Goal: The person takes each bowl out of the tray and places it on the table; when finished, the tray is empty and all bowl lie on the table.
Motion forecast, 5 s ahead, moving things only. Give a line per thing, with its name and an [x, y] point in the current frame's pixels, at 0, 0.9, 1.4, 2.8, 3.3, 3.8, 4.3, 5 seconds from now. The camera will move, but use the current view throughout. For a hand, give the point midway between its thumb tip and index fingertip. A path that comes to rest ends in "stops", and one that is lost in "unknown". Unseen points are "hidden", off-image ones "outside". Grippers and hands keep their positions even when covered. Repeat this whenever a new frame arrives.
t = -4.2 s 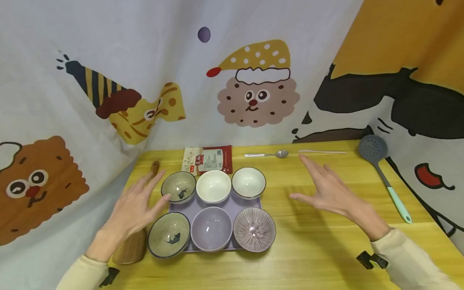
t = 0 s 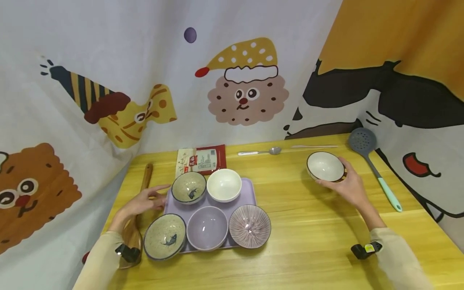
white bowl with dark rim: [325, 168] [346, 158] [348, 154] stops
right hand: [333, 169] [356, 160] [356, 155] [320, 156] [284, 184] [258, 211] [254, 226] [256, 221]

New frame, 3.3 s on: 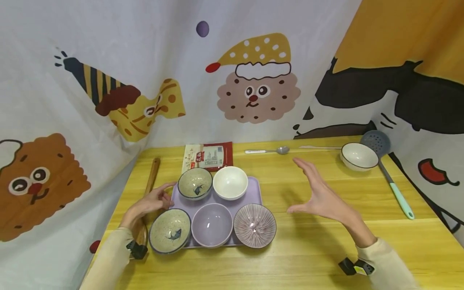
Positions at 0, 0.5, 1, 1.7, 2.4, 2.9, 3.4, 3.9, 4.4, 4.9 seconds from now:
pink striped bowl: [255, 226] [255, 226] [255, 225] [258, 221] [282, 208] [307, 199] [335, 192] [361, 190] [380, 190] [385, 191]
right hand: [292, 186] [265, 211] [260, 226] [261, 221] [286, 209] [312, 201] [341, 194] [367, 192] [388, 194] [393, 194]

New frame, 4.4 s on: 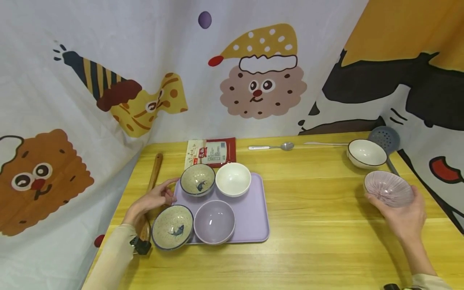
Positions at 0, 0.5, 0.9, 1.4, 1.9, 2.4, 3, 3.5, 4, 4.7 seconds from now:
plain white bowl: [233, 180] [233, 180] [233, 180] [233, 180] [233, 180] [233, 180] [233, 180] [233, 179] [234, 180] [255, 170]
right hand: [396, 193] [402, 193] [404, 193] [405, 174] [355, 155] [290, 149] [249, 169] [238, 180] [238, 181] [259, 171]

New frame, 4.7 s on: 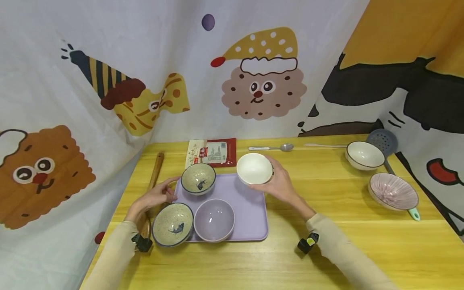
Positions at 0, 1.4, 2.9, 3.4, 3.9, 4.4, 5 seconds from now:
plain white bowl: [254, 170] [318, 157] [325, 154] stops
right hand: [259, 171] [322, 158] [331, 150] [309, 152] [273, 163] [235, 182] [218, 210]

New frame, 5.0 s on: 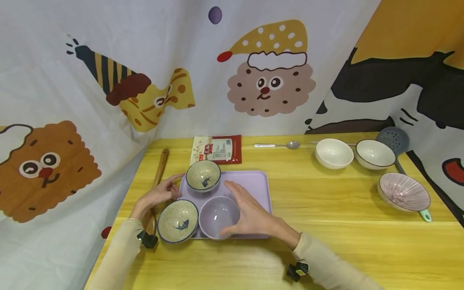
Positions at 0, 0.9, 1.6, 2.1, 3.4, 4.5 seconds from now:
purple bowl: [219, 217] [218, 217] [230, 211] [249, 202] [320, 187] [351, 191]
right hand: [223, 208] [221, 219] [231, 211] [251, 203] [324, 188] [357, 192]

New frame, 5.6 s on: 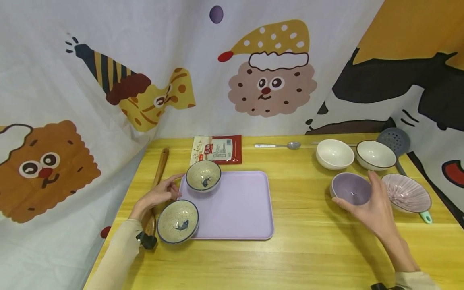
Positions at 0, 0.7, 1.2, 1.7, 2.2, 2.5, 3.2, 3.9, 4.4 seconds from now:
beige bowl with blue motif: [204, 176] [204, 176] [204, 176] [204, 176] [204, 176] [203, 176] [203, 175] [224, 159] [247, 152]
right hand: [356, 186] [320, 162] [279, 150] [237, 150] [207, 167] [205, 172] [204, 174] [226, 159] [249, 153]

